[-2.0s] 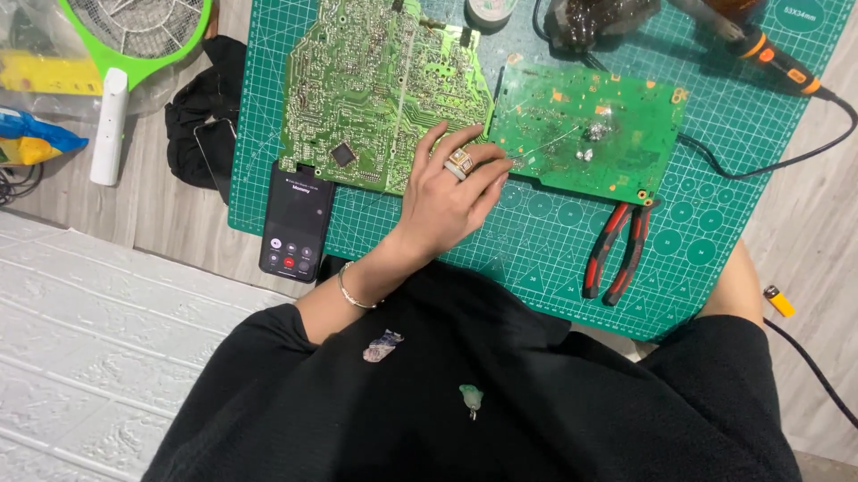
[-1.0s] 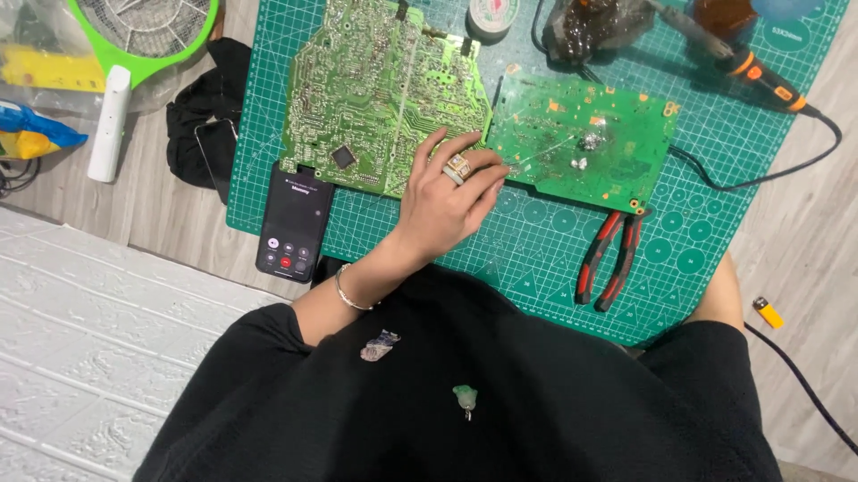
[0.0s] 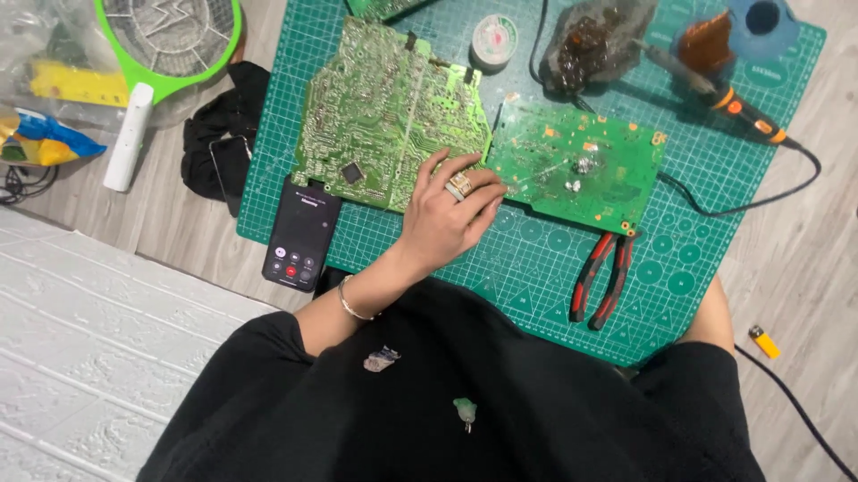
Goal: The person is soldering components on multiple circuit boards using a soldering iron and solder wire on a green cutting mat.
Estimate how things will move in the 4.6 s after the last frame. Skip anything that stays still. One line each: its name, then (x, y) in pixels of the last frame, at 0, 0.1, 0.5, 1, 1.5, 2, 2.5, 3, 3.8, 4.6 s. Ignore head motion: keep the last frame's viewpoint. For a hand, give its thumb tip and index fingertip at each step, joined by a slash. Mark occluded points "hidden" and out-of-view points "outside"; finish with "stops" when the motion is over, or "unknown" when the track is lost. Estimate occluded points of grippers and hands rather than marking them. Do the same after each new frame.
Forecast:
orange and black soldering iron: (724, 99) (724, 99) (724, 99) (724, 99) (724, 99) (711, 98) (744, 168) (730, 188) (703, 203) (689, 206)
thin solder wire: (539, 175) (541, 174) (539, 177) (545, 174) (534, 164) (532, 168) (540, 169) (538, 193) (536, 186) (533, 185)
right hand: (783, 276)/(774, 269) (780, 268)/(771, 261) (817, 216)/(806, 212) (733, 244)/(724, 242) (709, 232)/(699, 235) (778, 111)/(739, 116) (827, 169)/(787, 180) (790, 179)/(752, 187) (783, 205)/(735, 205) (762, 205)/(722, 209)

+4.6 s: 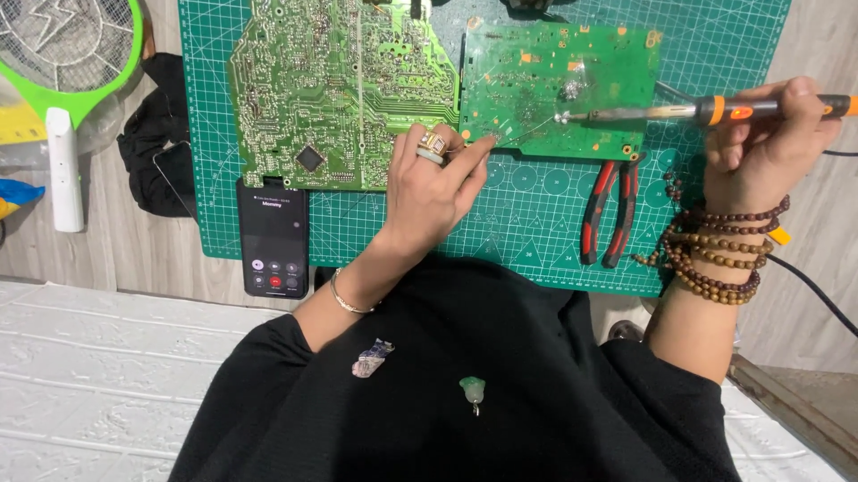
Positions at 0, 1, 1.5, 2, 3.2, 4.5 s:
orange and black soldering iron: (713, 110) (708, 112) (718, 116) (761, 85) stops
large light-green circuit board: (343, 88) (343, 88) (343, 88) (343, 88) (346, 68) (262, 77)
left hand: (479, 153)/(491, 138) (481, 155)/(494, 136) (480, 154)/(489, 139) (504, 160)/(502, 99) (333, 164)/(345, 28) (222, 124)/(255, 79)
right hand: (803, 86)/(752, 103) (797, 91)/(751, 106) (814, 99)/(765, 110) (849, 85)/(792, 86) (844, 63)/(789, 72) (846, 60)/(789, 72)

